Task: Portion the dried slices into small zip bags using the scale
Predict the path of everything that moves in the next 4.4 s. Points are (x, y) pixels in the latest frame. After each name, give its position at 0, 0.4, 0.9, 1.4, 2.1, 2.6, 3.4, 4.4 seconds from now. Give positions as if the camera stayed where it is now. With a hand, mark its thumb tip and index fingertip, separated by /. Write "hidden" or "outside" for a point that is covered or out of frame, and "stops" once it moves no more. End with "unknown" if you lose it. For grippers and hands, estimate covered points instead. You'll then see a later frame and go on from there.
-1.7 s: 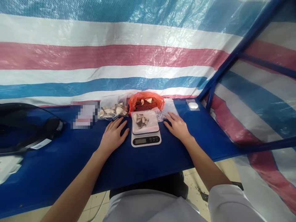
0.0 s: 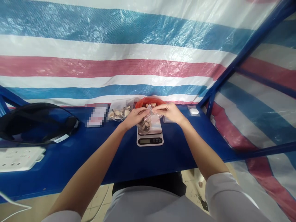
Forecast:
small zip bag filled with dried slices: (147, 120) (149, 119) (150, 122) (150, 123) (149, 124) (149, 126) (149, 126) (149, 128)
left hand: (150, 111)/(152, 113) (147, 109)/(147, 111) (148, 108)/(147, 112) (144, 111)/(143, 113) (143, 113)/(142, 116) (143, 114)/(142, 117) (145, 115)/(143, 116) (147, 116)/(146, 116)
right hand: (154, 112)/(151, 110) (160, 105)/(159, 103) (157, 108)/(156, 111) (157, 110)/(156, 111) (154, 112)/(154, 114) (153, 113)/(153, 115) (151, 114)/(151, 115) (151, 116)/(151, 116)

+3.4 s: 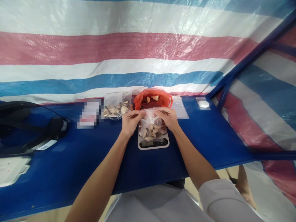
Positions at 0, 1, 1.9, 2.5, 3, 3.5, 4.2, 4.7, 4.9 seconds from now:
small zip bag filled with dried slices: (151, 126) (151, 129) (151, 129) (151, 128) (151, 128) (151, 126) (152, 124) (150, 123) (145, 117)
left hand: (146, 113)/(144, 113) (149, 114)/(148, 113) (151, 114)/(148, 113) (147, 113)/(146, 115) (147, 113)/(146, 114) (145, 112)/(145, 113) (146, 111)/(145, 113) (141, 108)/(142, 110) (136, 103)/(137, 105)

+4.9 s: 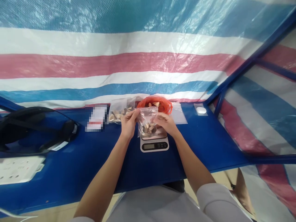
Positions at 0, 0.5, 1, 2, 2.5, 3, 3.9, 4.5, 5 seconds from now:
small zip bag filled with dried slices: (148, 122) (125, 106) (118, 107) (120, 112) stops
left hand: (141, 110)/(141, 111) (116, 112)/(116, 106) (116, 114)/(117, 108) (119, 112)/(120, 106) (133, 128)/(135, 122) (137, 133)/(138, 124) (137, 131)/(138, 124) stops
right hand: (153, 120)/(152, 115) (133, 104)/(133, 104) (120, 104)/(119, 102) (126, 116)/(122, 113) (167, 125)/(164, 121) (169, 130)/(167, 123) (169, 130)/(167, 124) (171, 119)/(171, 114) (173, 117)/(172, 117)

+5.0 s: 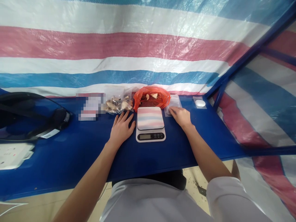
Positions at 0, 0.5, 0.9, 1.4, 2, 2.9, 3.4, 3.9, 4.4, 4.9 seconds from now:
clear zip bag: (174, 104) (175, 108) (153, 112) (152, 108) (142, 114) (141, 110) (140, 109) (145, 109) (148, 106) (146, 105)
left hand: (134, 121)/(133, 114) (132, 118)/(134, 114) (143, 106)/(146, 104) (141, 104)/(140, 105) (142, 103)/(142, 103) (144, 96)/(142, 104) (146, 97)/(144, 103) (140, 102)/(137, 106) (155, 110)/(145, 91) (151, 105)/(147, 94)
right hand: (170, 110)/(169, 109) (179, 109)/(177, 108) (164, 110)/(162, 108) (163, 102)/(160, 103) (144, 99)/(143, 99) (146, 101)/(145, 103) (144, 101)/(147, 106) (152, 101)/(153, 104) (152, 100)/(154, 105) (153, 98)/(153, 102)

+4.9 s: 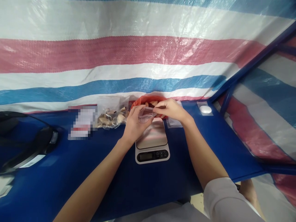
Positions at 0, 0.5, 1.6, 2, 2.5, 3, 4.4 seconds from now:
clear zip bag: (147, 119) (147, 119) (143, 117) (135, 115) (132, 113) (134, 114) (140, 121)
left hand: (152, 118)/(147, 106) (153, 120)/(146, 104) (150, 115)/(145, 108) (142, 109)/(137, 105) (139, 106)/(133, 102) (141, 107)/(136, 103) (149, 118)/(147, 108)
right hand: (153, 110)/(154, 115) (147, 116)/(148, 119) (154, 107)/(150, 105) (157, 105)/(154, 104) (153, 104)/(150, 102) (153, 108)/(150, 107) (144, 112)/(140, 109)

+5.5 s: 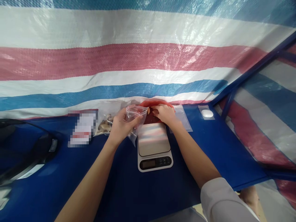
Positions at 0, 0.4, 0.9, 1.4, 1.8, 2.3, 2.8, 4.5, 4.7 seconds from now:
clear zip bag: (136, 121) (139, 122) (144, 125) (144, 128) (141, 124) (138, 123) (138, 122) (145, 131) (147, 130)
left hand: (143, 116)/(138, 109) (146, 117)/(142, 112) (150, 122)/(146, 112) (153, 125)/(152, 116) (148, 120)/(144, 112) (145, 118)/(141, 110) (145, 118)/(141, 109) (155, 127)/(153, 112) (157, 128)/(153, 111)
right hand: (155, 111)/(152, 109) (155, 112)/(152, 111) (154, 112)/(153, 110) (148, 120)/(143, 121) (159, 109)/(154, 108) (151, 107)/(152, 108) (152, 108)/(152, 109) unknown

